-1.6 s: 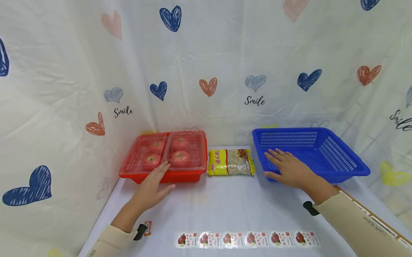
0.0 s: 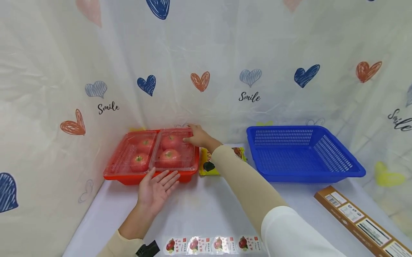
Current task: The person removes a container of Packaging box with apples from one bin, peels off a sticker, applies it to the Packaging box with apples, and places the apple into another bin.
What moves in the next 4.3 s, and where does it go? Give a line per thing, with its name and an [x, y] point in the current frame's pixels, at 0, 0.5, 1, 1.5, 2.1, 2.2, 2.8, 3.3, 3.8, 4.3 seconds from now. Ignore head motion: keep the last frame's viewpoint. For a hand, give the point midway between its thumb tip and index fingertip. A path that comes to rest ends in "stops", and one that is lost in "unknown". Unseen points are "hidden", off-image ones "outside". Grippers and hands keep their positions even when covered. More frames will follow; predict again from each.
clear plastic box with two apples: [174, 151] [174, 149] [174, 146] [175, 145] [179, 145] [182, 146] [191, 149] [205, 154] [214, 160] [222, 171]
left hand: [167, 169] [170, 163] [171, 160] [166, 158] [164, 153] [165, 152] [171, 145] [183, 144] [190, 150] [195, 160]
right hand: [191, 134] [193, 126] [197, 117] [205, 116] [211, 125] [213, 128] [221, 136] [233, 150] [246, 160] [259, 172]

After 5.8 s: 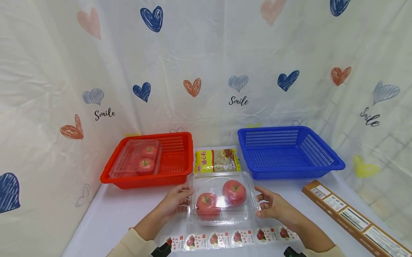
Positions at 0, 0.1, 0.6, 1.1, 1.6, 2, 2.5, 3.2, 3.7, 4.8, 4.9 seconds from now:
strip of apple stickers: [232, 238] [232, 238] [232, 238] [232, 238] [232, 238] [232, 236] [246, 236] [262, 233] [263, 230] [278, 230] [279, 230]
apple label sticker: [174, 243] [174, 243] [174, 243] [174, 243] [174, 243] [176, 240] [194, 235] [211, 232] [212, 229] [208, 226] [209, 226]
left hand: [198, 191] [199, 190] [199, 189] [190, 215] [177, 245] [179, 243] [200, 232] [214, 232] [214, 229] stops
right hand: [261, 200] [261, 199] [261, 198] [261, 198] [261, 198] [261, 198] [242, 200] [218, 231] [219, 229] [214, 233] [213, 234]

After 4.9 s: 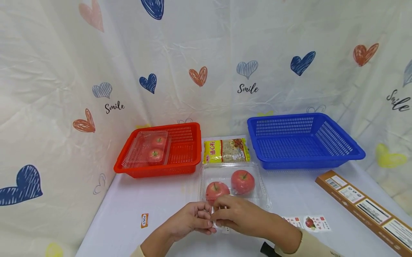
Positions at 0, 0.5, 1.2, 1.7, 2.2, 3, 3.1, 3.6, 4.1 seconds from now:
strip of apple stickers: [286, 223] [289, 223] [243, 228] [254, 227] stops
apple label sticker: [215, 217] [214, 218] [222, 221] [231, 212] [232, 197] [232, 186] [232, 185] stops
left hand: [220, 220] [219, 220] [205, 227] [197, 228] [190, 221] [208, 186] stops
right hand: [219, 225] [222, 225] [230, 224] [239, 214] [241, 200] [235, 174] stops

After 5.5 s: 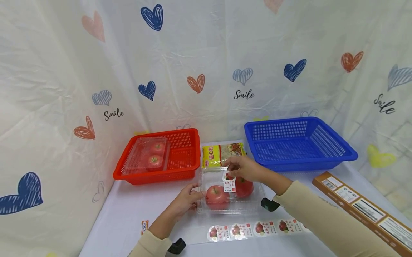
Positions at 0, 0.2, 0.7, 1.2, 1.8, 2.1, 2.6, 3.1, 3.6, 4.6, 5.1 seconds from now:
right hand: [231, 171] [230, 174] [230, 175] [231, 176] [233, 178] [231, 178] [232, 185] [234, 189] [238, 191] [245, 186] [243, 187]

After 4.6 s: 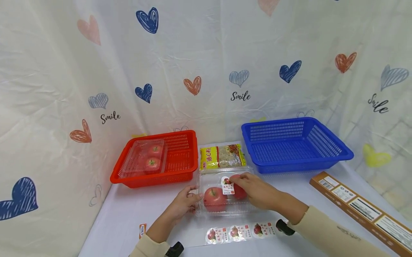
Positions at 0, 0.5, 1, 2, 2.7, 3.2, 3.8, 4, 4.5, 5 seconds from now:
left hand: [206, 191] [205, 191] [206, 191] [206, 178] [203, 180] [199, 184] [199, 195] [200, 201] [211, 208] [214, 210]
right hand: [243, 187] [240, 188] [244, 191] [268, 193] [266, 205] [262, 196] [252, 187] [249, 188] [248, 180] [249, 176]

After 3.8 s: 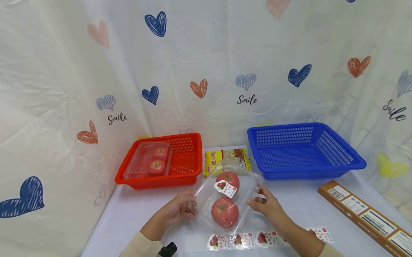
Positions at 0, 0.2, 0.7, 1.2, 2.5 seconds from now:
clear plastic box with two apples: [227, 198] [226, 199] [229, 197] [233, 195] [277, 159]
apple label sticker: [225, 188] [225, 188] [227, 189] [228, 186] [273, 148]
left hand: [202, 199] [202, 205] [213, 214] [217, 215] [258, 172]
right hand: [257, 193] [253, 194] [252, 186] [253, 182] [300, 146]

